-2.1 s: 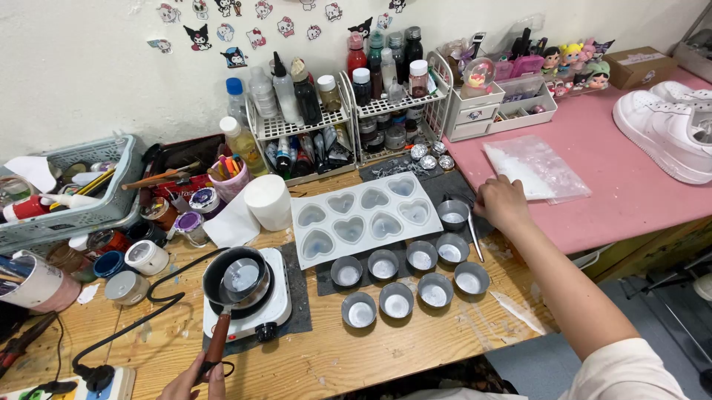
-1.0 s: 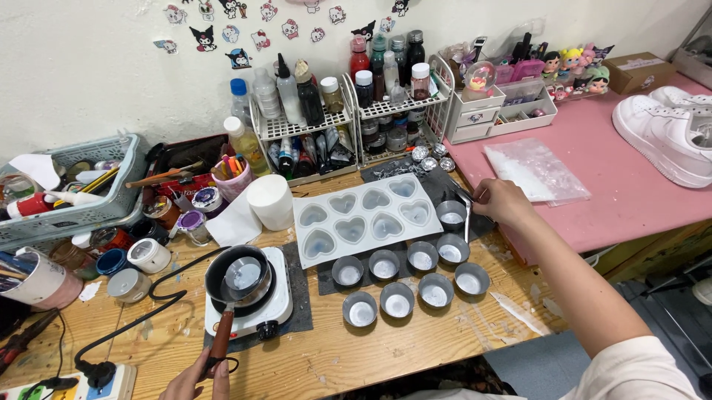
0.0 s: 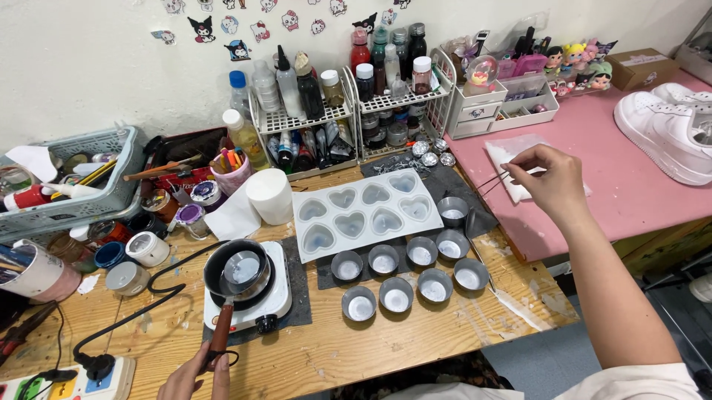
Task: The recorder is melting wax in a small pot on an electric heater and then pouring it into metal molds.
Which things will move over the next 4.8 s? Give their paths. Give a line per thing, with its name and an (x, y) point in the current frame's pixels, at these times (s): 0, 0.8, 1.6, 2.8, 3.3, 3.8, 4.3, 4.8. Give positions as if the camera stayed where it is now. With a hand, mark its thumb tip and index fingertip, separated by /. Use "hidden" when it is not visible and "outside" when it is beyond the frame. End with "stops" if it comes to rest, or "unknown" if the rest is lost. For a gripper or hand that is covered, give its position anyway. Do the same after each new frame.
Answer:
small saucepan with wooden handle: (237, 272) (237, 273) (232, 278) (223, 281) stops
metal tweezers: (497, 179) (498, 203) (454, 159) hidden hidden (241, 269) (245, 266) (248, 254)
small metal cup mold: (241, 268) (241, 268) (241, 268) (238, 261) (236, 250) (224, 253) (227, 254) (237, 249)
left hand: (223, 358)/(203, 342) (227, 359)/(206, 343) (210, 366)/(190, 354) (218, 364)/(201, 350) stops
right hand: (509, 166)/(515, 163) (490, 199)/(502, 199) (448, 154)/(446, 164) (248, 263)/(237, 258) (269, 269)/(254, 284) (262, 283)/(253, 294) (265, 286)/(262, 293) (275, 266)/(257, 273)

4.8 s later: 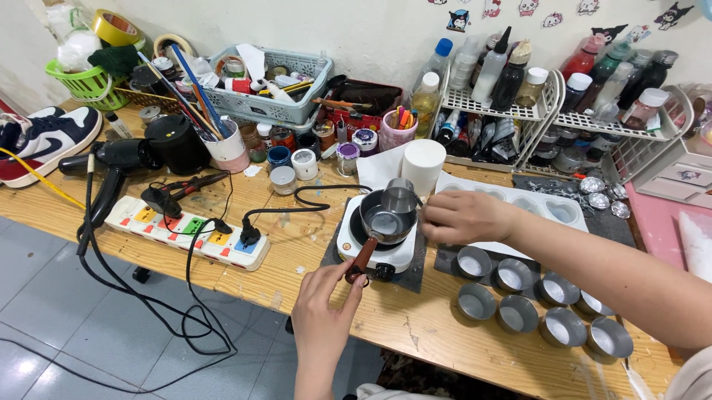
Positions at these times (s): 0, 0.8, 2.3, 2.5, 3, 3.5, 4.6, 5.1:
small saucepan with wooden handle: (387, 217) (388, 217) (390, 215) (391, 214) (388, 215) (370, 216) (353, 218) (377, 212)
metal tweezers: (423, 203) (423, 208) (459, 173) (480, 171) (672, 204) outside (668, 270) (708, 271)
small metal cup mold: (398, 196) (401, 195) (411, 197) (425, 187) (592, 191) (646, 242) (602, 231) (602, 231)
left hand: (363, 282)/(350, 265) (363, 282)/(350, 265) (365, 280)/(352, 262) (365, 279)/(352, 262) (347, 278)/(337, 259) (326, 276)/(314, 259) (304, 274)/(292, 259) (332, 272)/(321, 255)
right hand: (437, 225)/(427, 224) (435, 234)/(430, 238) (454, 173)/(461, 165) (477, 165)/(486, 159) (663, 198)/(679, 195) outside (670, 270)/(678, 270) (697, 266)/(709, 272)

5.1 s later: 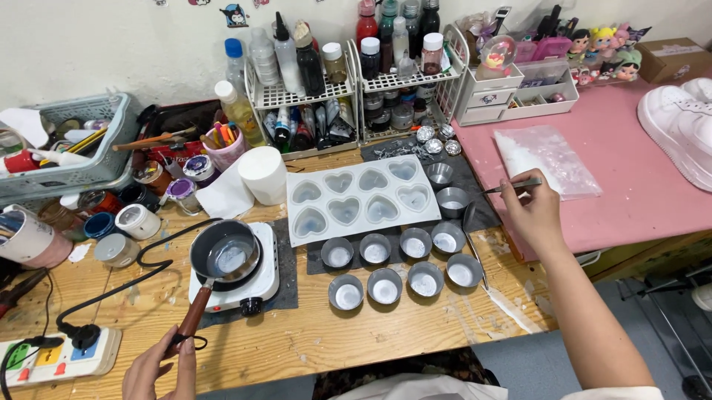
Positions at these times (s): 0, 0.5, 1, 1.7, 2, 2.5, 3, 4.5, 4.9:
small saucepan with wooden handle: (225, 252) (225, 253) (223, 254) (221, 258) (218, 266) (210, 265) stops
metal tweezers: (511, 186) (495, 218) (517, 201) (502, 193) (531, 200) (511, 187) (490, 174) (227, 250) (213, 255)
left hand: (191, 341)/(173, 328) (191, 342)/(175, 330) (195, 344)/(176, 331) (189, 349)/(169, 335) (190, 347)/(171, 336) (212, 341)/(191, 333) (199, 342)/(179, 334) (207, 346)/(186, 335) (207, 346)/(187, 335)
right hand: (502, 185)/(513, 185) (486, 220)/(493, 217) (505, 199)/(516, 194) (491, 193)/(500, 187) (525, 197)/(532, 199) unknown

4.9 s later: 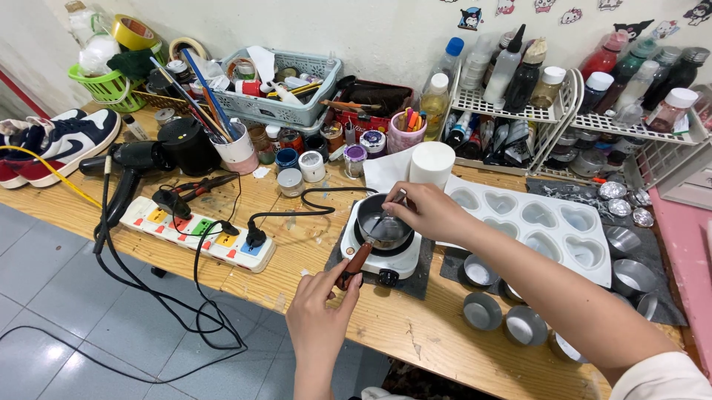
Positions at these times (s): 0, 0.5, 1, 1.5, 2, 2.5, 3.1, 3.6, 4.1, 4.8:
metal tweezers: (387, 210) (386, 211) (389, 212) (393, 212) (398, 205) (399, 205) (391, 210) (397, 208) (409, 202) (681, 257)
right hand: (388, 208)/(392, 205) (385, 208)/(390, 205) (387, 209)/(391, 206) (390, 208)/(394, 207) (390, 207)/(397, 205) (392, 202)/(399, 201) (390, 207)/(392, 203) (396, 208)/(399, 198) (409, 206)/(412, 198) (687, 267)/(699, 269)

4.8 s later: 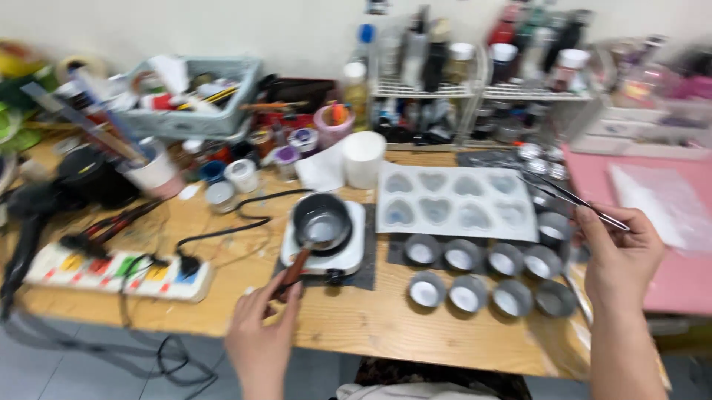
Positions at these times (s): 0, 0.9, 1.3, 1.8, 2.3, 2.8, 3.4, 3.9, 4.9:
small saucepan with wooden handle: (322, 222) (309, 210) stops
metal tweezers: (578, 203) (578, 240) stops
clear plastic bag of white wax: (661, 203) (661, 203) (661, 203) (661, 203) (669, 204) (676, 191) (602, 210) (550, 304) (536, 292)
left hand: (297, 289)/(281, 275) (299, 276)/(279, 262) (270, 288)/(246, 276) (447, 347)/(454, 339) (641, 299)/(633, 266) (647, 223)/(652, 206) (595, 187)/(579, 172) (521, 237)/(528, 229) (506, 286)/(508, 256)
right hand: (582, 212)/(591, 212) (584, 246)/(592, 245) (597, 239)/(600, 242) (677, 254)/(695, 258) (692, 232)/outside (698, 234)/(709, 230) (620, 222)/(609, 217) (577, 299)/(562, 279) (592, 308)/(559, 284)

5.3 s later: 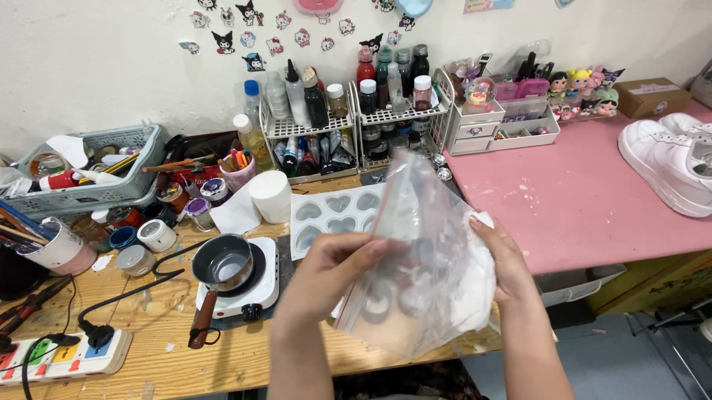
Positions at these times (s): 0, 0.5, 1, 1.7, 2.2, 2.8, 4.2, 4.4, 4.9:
clear plastic bag of white wax: (423, 261) (449, 280) (469, 271) (433, 249) (440, 264) (426, 267) (442, 269) (446, 283) (422, 286)
left hand: (385, 249)/(406, 249) (471, 241)/(454, 237) (436, 241)/(433, 239) (404, 199)/(411, 210) (429, 263)/(427, 243) (393, 219)/(409, 238) (421, 245)/(396, 220) (441, 268)/(436, 243) (310, 251)/(309, 239)
right hand: (474, 226)/(467, 215) (490, 244)/(462, 235) (527, 215)/(516, 213) (471, 239)/(450, 223) (478, 222)/(461, 223) (460, 239)/(442, 234) (479, 250)/(459, 234) (475, 257)/(456, 241) (468, 268)/(449, 248)

